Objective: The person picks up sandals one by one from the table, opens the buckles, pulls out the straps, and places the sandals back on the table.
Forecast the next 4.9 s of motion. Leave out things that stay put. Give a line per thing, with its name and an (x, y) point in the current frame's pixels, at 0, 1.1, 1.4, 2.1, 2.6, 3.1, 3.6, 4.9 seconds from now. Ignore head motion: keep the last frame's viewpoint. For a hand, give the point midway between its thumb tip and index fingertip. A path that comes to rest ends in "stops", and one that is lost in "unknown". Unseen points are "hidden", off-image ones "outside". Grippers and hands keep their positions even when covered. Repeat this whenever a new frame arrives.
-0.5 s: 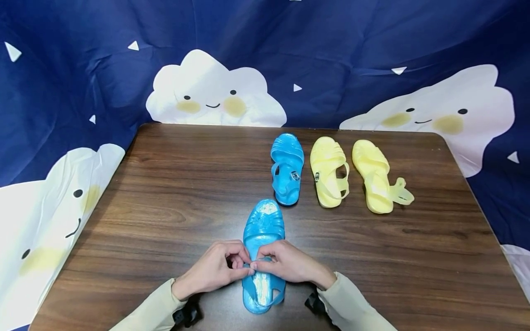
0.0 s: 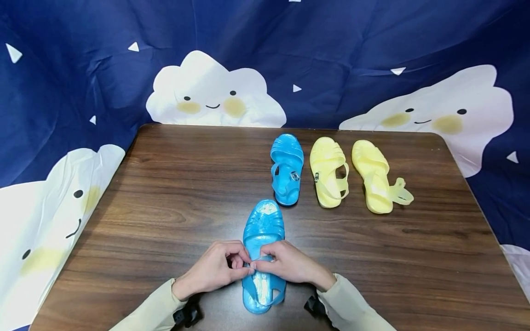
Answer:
blue jelly sandal: (264, 255) (264, 255) (263, 255) (263, 255) (263, 255) (263, 256) (259, 255) (248, 187)
left hand: (257, 269) (249, 264) (248, 263) (253, 257) (252, 256) (254, 260) (250, 259) (241, 199)
right hand: (268, 265) (267, 262) (266, 260) (289, 235) (279, 268) (273, 264) (269, 266) (257, 202)

